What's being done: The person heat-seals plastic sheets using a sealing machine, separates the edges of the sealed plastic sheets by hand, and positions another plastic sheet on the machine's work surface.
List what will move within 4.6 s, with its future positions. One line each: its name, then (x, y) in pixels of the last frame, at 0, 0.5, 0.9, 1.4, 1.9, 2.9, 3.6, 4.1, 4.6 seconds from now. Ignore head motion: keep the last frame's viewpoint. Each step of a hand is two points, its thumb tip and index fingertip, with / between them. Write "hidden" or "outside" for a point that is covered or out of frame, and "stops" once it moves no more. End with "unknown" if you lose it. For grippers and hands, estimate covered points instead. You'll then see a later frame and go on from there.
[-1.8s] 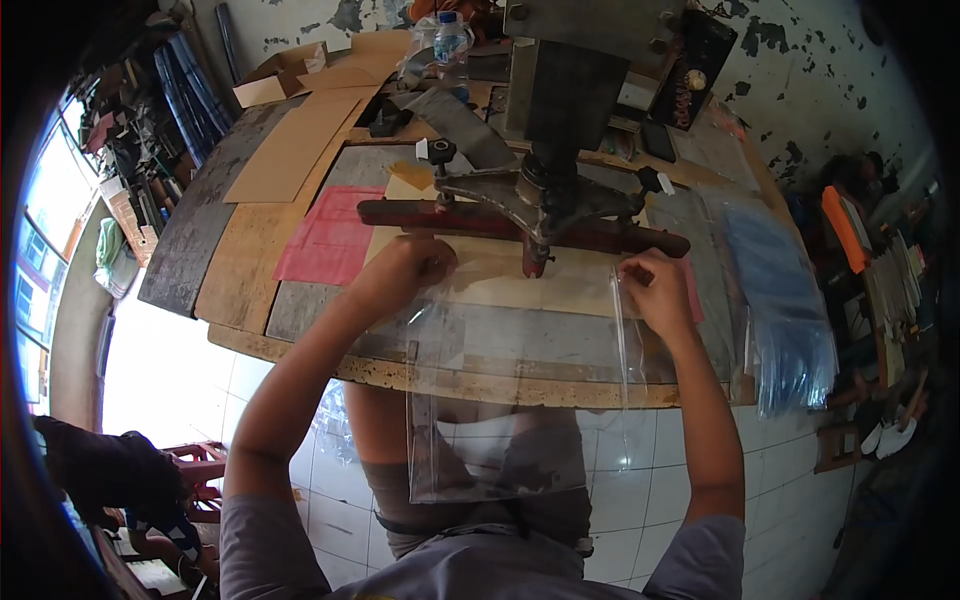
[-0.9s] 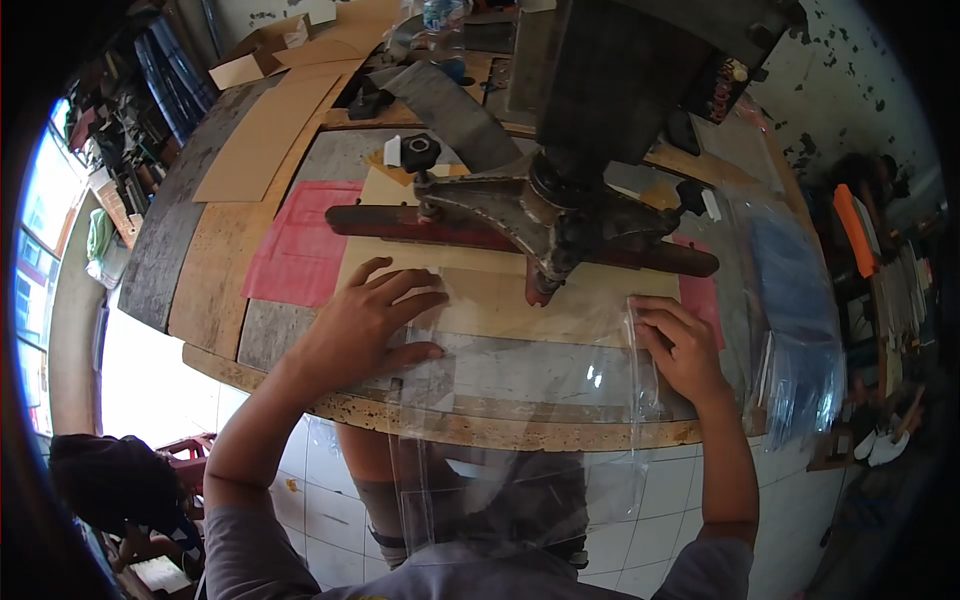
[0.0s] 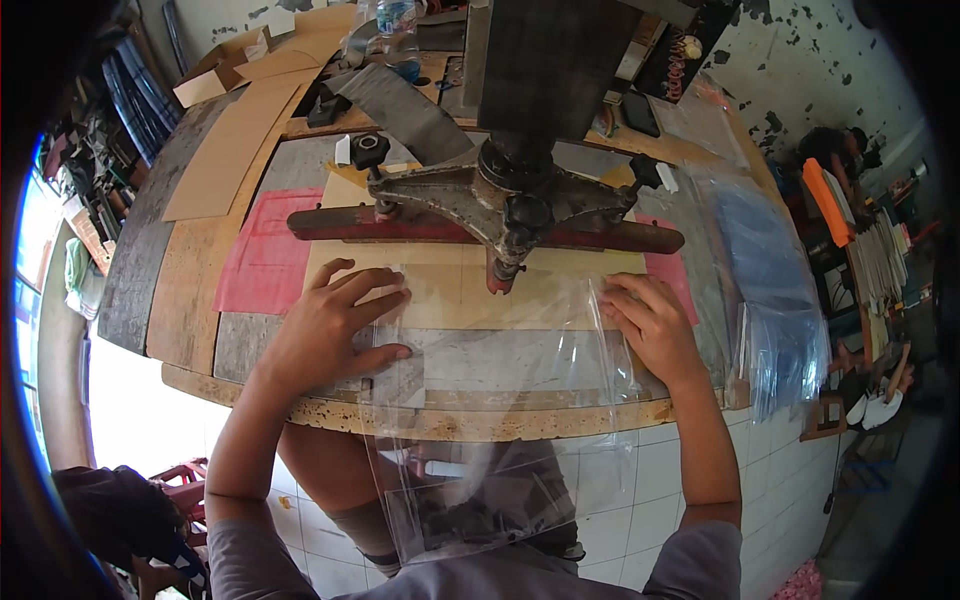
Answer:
clear plastic sheet: (498, 408) (497, 410) (495, 413) (496, 414) (499, 403) (483, 397) stops
right hand: (609, 313)/(610, 300) (610, 309)/(612, 297) (611, 305)/(614, 294) (610, 290)/(611, 278) (611, 283)/(610, 270) (609, 282)/(605, 264) stops

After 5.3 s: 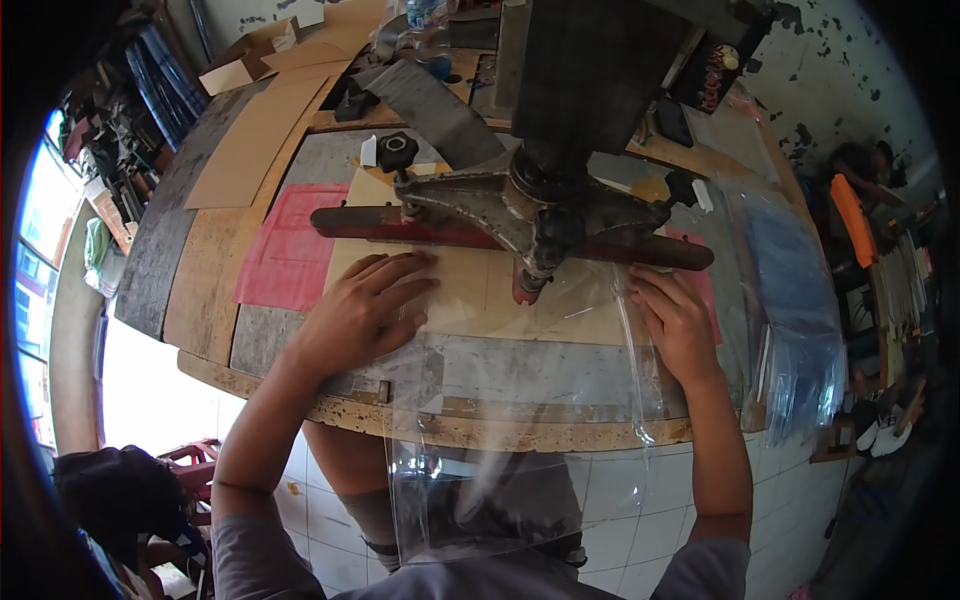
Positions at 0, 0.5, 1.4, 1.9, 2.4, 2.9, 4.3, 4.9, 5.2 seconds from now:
left hand: (428, 341)/(429, 282) (432, 372)/(435, 290) (430, 368)/(437, 299) (433, 375)/(438, 294) (430, 370)/(434, 291) (427, 359)/(432, 287) unknown
right hand: (639, 299)/(638, 283) (637, 316)/(634, 274) (617, 343)/(618, 308) (613, 347)/(611, 306) (610, 344)/(612, 303) stops

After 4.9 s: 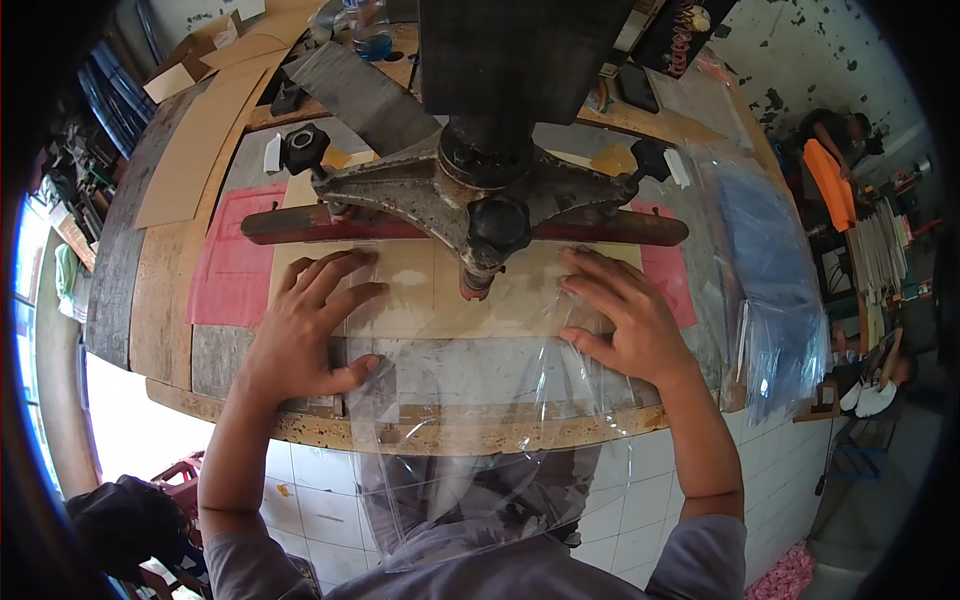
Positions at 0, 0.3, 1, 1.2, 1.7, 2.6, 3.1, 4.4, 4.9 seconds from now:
left hand: (371, 361)/(376, 288) (370, 361)/(377, 287) (380, 361)/(373, 286) (378, 361)/(372, 285) (378, 361)/(372, 285) (358, 362)/(357, 304) (294, 383)/(285, 350) (295, 439)/(250, 411) (294, 438)/(252, 410)
right hand: (569, 333)/(571, 285) (568, 332)/(571, 284) (569, 330)/(573, 281) (568, 330)/(574, 280) (570, 328)/(573, 279) (579, 332)/(585, 285) (635, 379)/(644, 344) (644, 439)/(679, 398) (646, 437)/(679, 396)

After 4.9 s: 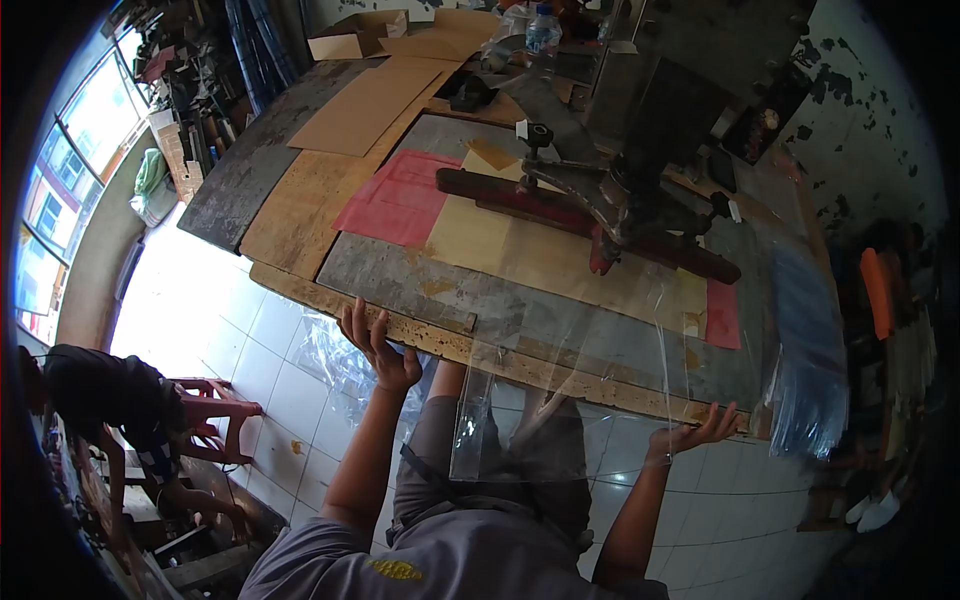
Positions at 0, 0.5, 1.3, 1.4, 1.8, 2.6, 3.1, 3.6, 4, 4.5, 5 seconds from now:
clear plastic sheet: (567, 363) (567, 363) (567, 363) (567, 363) (567, 363) (567, 363) (567, 363) (572, 365) (575, 365) (583, 399) (574, 383)
left hand: (409, 347)/(382, 311) (409, 347)/(382, 312) (410, 347)/(383, 312) (409, 348)/(384, 312) (409, 346)/(384, 312) (411, 346)/(384, 311) (393, 308)/(386, 278) (495, 295)/(502, 261) (497, 298)/(501, 262) (497, 306)/(493, 276) (490, 297)/(492, 295)

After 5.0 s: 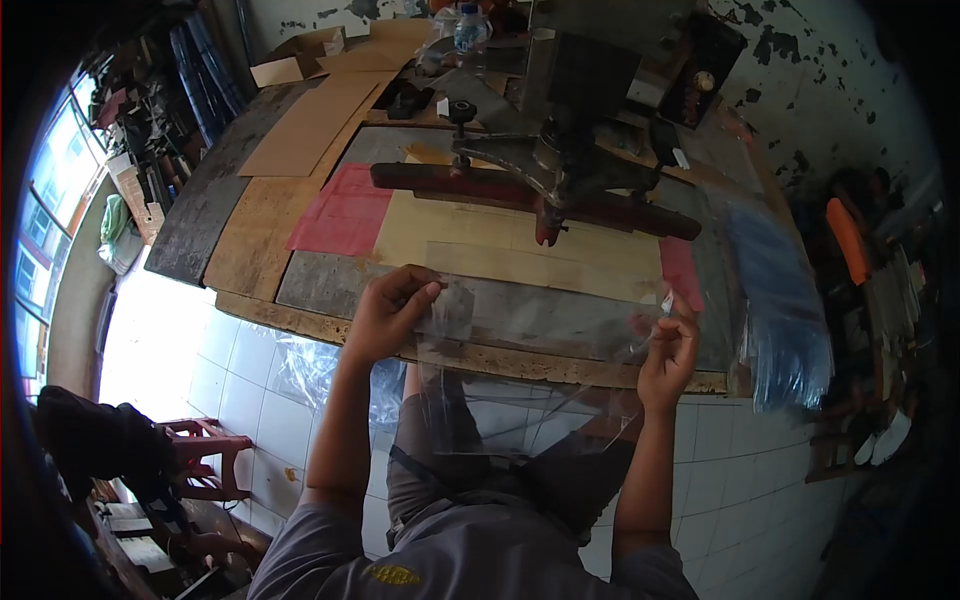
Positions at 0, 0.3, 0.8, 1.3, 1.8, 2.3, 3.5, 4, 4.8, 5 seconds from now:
left hand: (434, 287)/(437, 285) (433, 280)/(437, 272) (433, 286)/(427, 247) (433, 292)/(419, 238) (433, 294)/(420, 238) (433, 296)/(422, 240) stops

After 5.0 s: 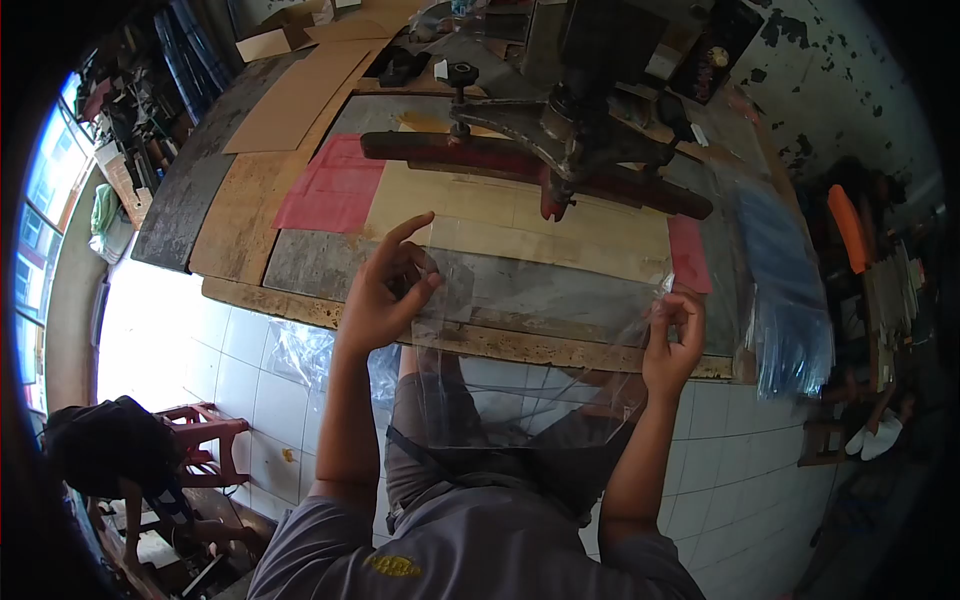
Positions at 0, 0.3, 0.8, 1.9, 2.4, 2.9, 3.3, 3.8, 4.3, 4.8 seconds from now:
clear plastic sheet: (535, 345) (535, 347) (538, 355) (527, 434) (516, 403) (509, 425) (518, 405) (527, 430) (534, 436) (528, 448)
left hand: (430, 283)/(424, 219) (431, 283)/(424, 219) (563, 377)/(586, 325) (566, 487)/(586, 468) (559, 457)/(581, 435) (574, 482)/(601, 455) (563, 448)/(570, 427) (579, 460)/(582, 445) (580, 445)/(583, 432) (575, 452)/(580, 435)
right hand: (656, 305)/(666, 301) (657, 304)/(668, 301) (656, 306)/(664, 300) (625, 423)/(619, 391) (613, 437)/(588, 424) (610, 430)/(578, 417) (627, 414)/(593, 412) (605, 421)/(578, 415) (604, 491)/(636, 409) (563, 463)/(599, 430)

